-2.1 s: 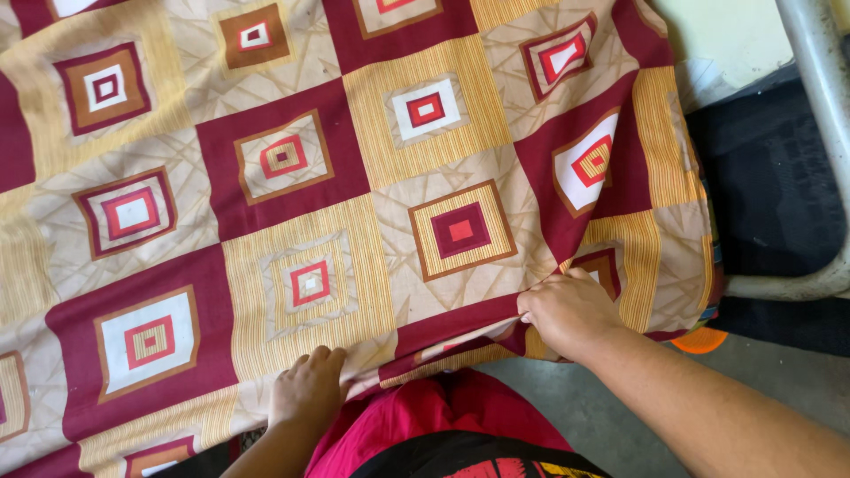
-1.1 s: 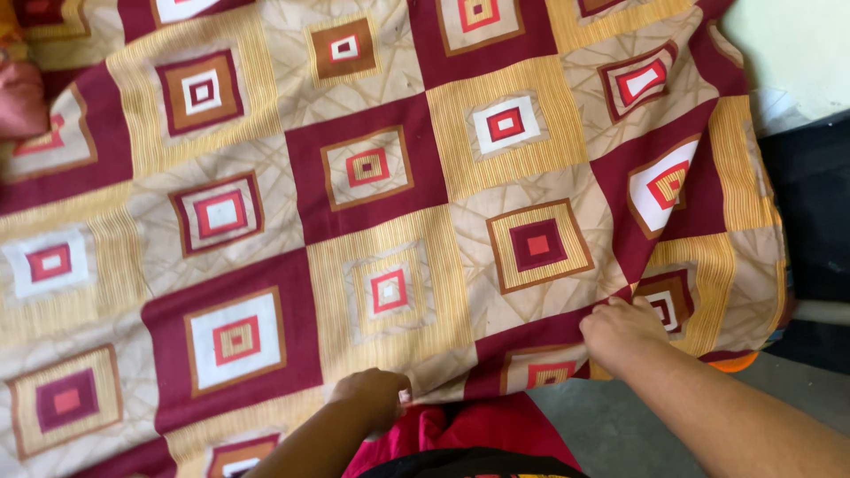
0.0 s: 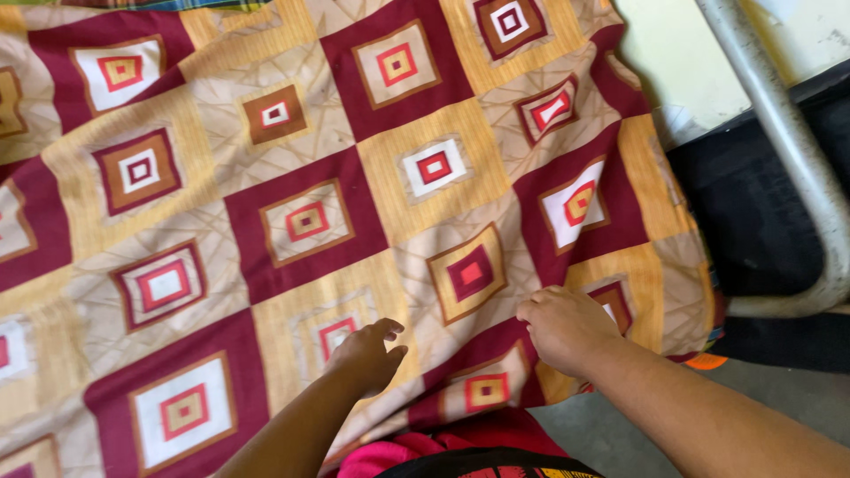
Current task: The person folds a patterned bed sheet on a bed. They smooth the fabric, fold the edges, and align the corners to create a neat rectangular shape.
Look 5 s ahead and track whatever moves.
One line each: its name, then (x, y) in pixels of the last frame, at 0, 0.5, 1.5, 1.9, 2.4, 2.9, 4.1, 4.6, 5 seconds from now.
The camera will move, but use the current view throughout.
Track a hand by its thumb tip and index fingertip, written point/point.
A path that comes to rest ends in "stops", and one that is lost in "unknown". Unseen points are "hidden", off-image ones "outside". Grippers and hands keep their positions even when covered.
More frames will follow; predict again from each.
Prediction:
maroon and gold patterned bed sheet: (319, 239) (363, 226) (388, 205) (385, 209) (423, 203) (475, 155) (516, 156) (532, 147) (514, 150)
left hand: (401, 350)/(395, 331) (524, 328)/(502, 278) (555, 310)/(531, 274) (555, 310)/(532, 277) (586, 292)/(572, 269) (691, 247)/(694, 219) (736, 202)/(744, 182) (756, 222)/(741, 223) (713, 247)/(729, 209)
right hand: (534, 325)/(529, 323) (622, 272)/(604, 254) (653, 248)/(656, 232) (684, 244)/(676, 239) (713, 219)/(704, 210) (708, 242)/(703, 221) (751, 237)/(745, 243) (741, 247)/(742, 244) (767, 258)/(762, 261)

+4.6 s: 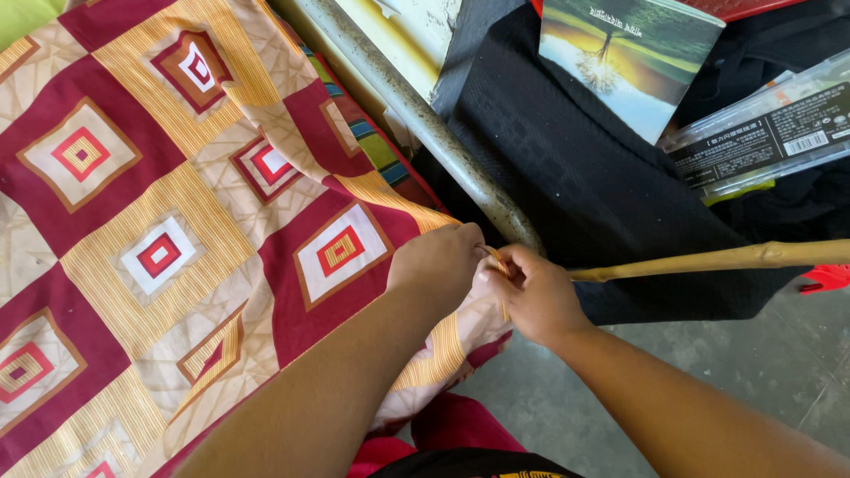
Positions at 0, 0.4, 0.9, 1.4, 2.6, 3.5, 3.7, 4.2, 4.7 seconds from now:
maroon and gold patterned bed sheet: (166, 266) (167, 267) (171, 264) (178, 277) (139, 352) (120, 313) (118, 321) (111, 331) (123, 329)
left hand: (478, 252)/(473, 253) (457, 286)/(467, 236) (472, 261)/(470, 263) (480, 268)/(493, 256) (443, 286)/(424, 228) (439, 332)/(446, 306) (433, 332)/(417, 287) (441, 326)/(437, 285) (426, 284)/(413, 247)
right hand: (487, 275)/(494, 267) (523, 275)/(527, 275) (495, 293)/(502, 300) (521, 311)/(538, 302) (461, 254)/(448, 243) (470, 211)/(460, 202) (466, 209)/(455, 204) (452, 207)/(456, 198) (476, 206)/(459, 196)

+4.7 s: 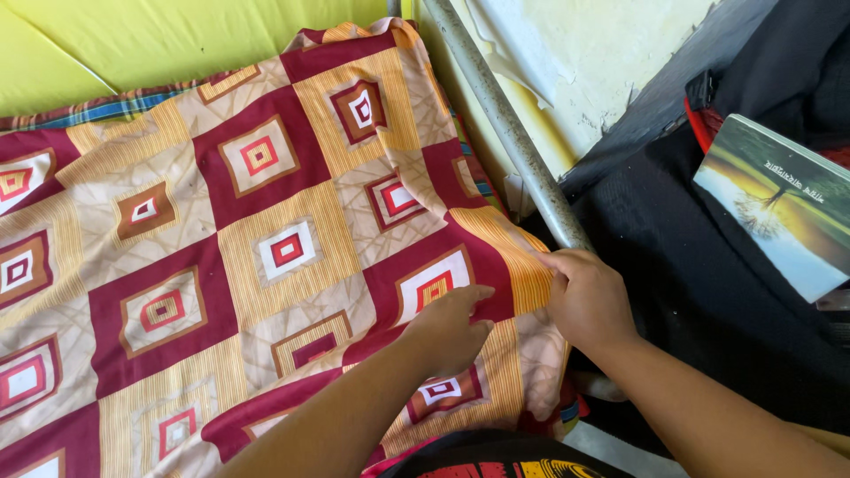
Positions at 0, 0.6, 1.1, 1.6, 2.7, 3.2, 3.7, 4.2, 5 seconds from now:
maroon and gold patterned bed sheet: (246, 279) (244, 281) (253, 278) (255, 268) (265, 264) (265, 278) (262, 301) (272, 308) (260, 320)
left hand: (491, 325)/(487, 289) (509, 345)/(513, 301) (527, 350)/(540, 299) (524, 337)/(517, 296) (504, 360)/(519, 292) (521, 420)/(520, 409) (530, 414)/(542, 403) (550, 441)/(556, 430) outside/(492, 437)
right hand: (557, 269)/(542, 256) (560, 261)/(546, 247) (540, 263)/(528, 241) (540, 306)/(549, 261) (548, 416)/(546, 413) (530, 439)/(535, 436) (575, 433)/(556, 421) outside (586, 402)/(573, 417)

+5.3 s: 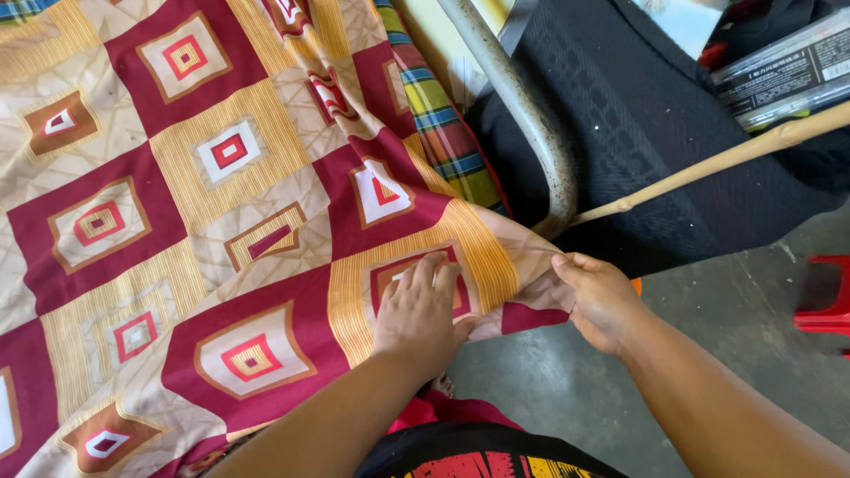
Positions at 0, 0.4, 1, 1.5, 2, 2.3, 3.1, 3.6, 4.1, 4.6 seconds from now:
maroon and gold patterned bed sheet: (206, 212) (206, 215) (176, 216) (80, 243) (14, 256) (29, 269) (19, 289) outside outside outside
left hand: (472, 322)/(454, 260) (489, 291)/(483, 244) (484, 297)/(470, 228) (402, 240)/(398, 194) (373, 222)/(254, 121) (360, 242)/(288, 158) (296, 224)/(244, 177) (237, 202)/(263, 210) (73, 186)/(4, 149) (175, 283)/(104, 170)
right hand: (557, 257)/(541, 265) (529, 241)/(505, 246) (497, 229)/(485, 236) (394, 208)/(405, 233) (378, 158)/(324, 160) (369, 136)/(314, 140) (306, 111)/(276, 135) (253, 234)/(260, 235) (211, 138)/(167, 203) (186, 154)/(140, 192)

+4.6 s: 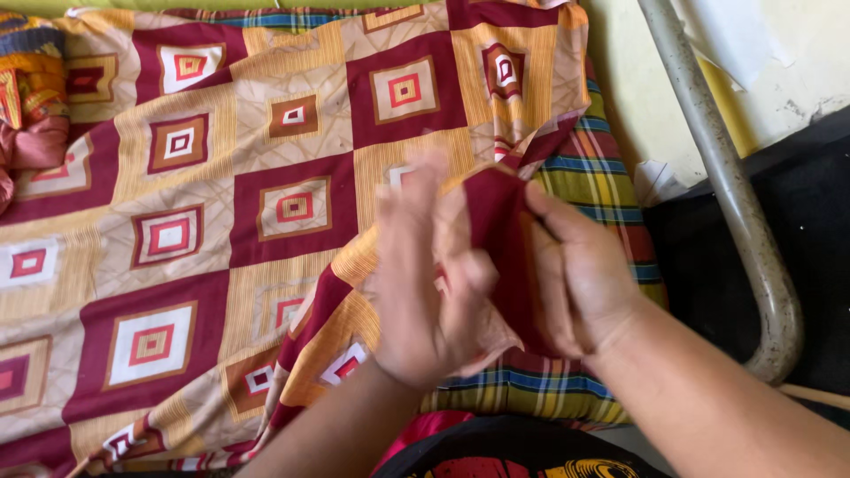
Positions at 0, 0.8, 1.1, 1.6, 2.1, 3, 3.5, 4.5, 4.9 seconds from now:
maroon and gold patterned bed sheet: (286, 228) (290, 230) (295, 230) (295, 230) (278, 232) (264, 248) (257, 253) (241, 235) (244, 231)
left hand: (506, 274)/(460, 173) (596, 332)/(559, 204) (478, 181)/(443, 151) (462, 228)/(470, 232) (341, 216)/(395, 215) (319, 257)/(370, 231) (318, 244)/(364, 229) (320, 229)/(384, 216) (313, 225)/(379, 212)
right hand: (526, 180)/(458, 193) (556, 152)/(512, 175) (553, 157)/(488, 176) (533, 154)/(506, 161) (495, 144)/(488, 114) (376, 290)/(360, 187) (378, 262)/(397, 163) (397, 225)/(437, 151) (417, 223)/(461, 157)

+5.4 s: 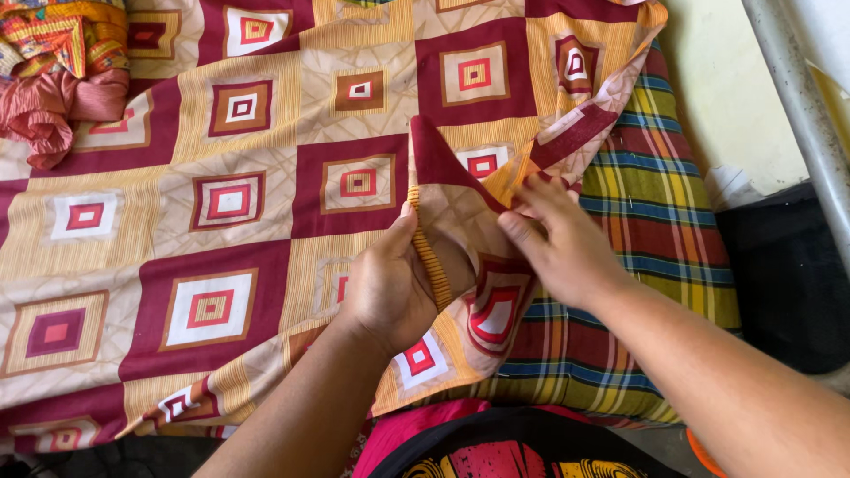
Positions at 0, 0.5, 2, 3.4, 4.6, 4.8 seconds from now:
maroon and gold patterned bed sheet: (332, 210) (334, 211) (355, 225) (371, 225) (356, 211) (350, 212)
left hand: (407, 205)/(472, 196) (448, 213)/(473, 220) (432, 218)/(483, 203) (457, 212)/(507, 204) (438, 201)/(494, 205) (439, 207)/(498, 198)
right hand: (495, 220)/(509, 167) (486, 212)/(479, 215) (466, 315)/(452, 200) (522, 231)/(531, 143) (455, 322)/(449, 191) (497, 233)/(509, 151)

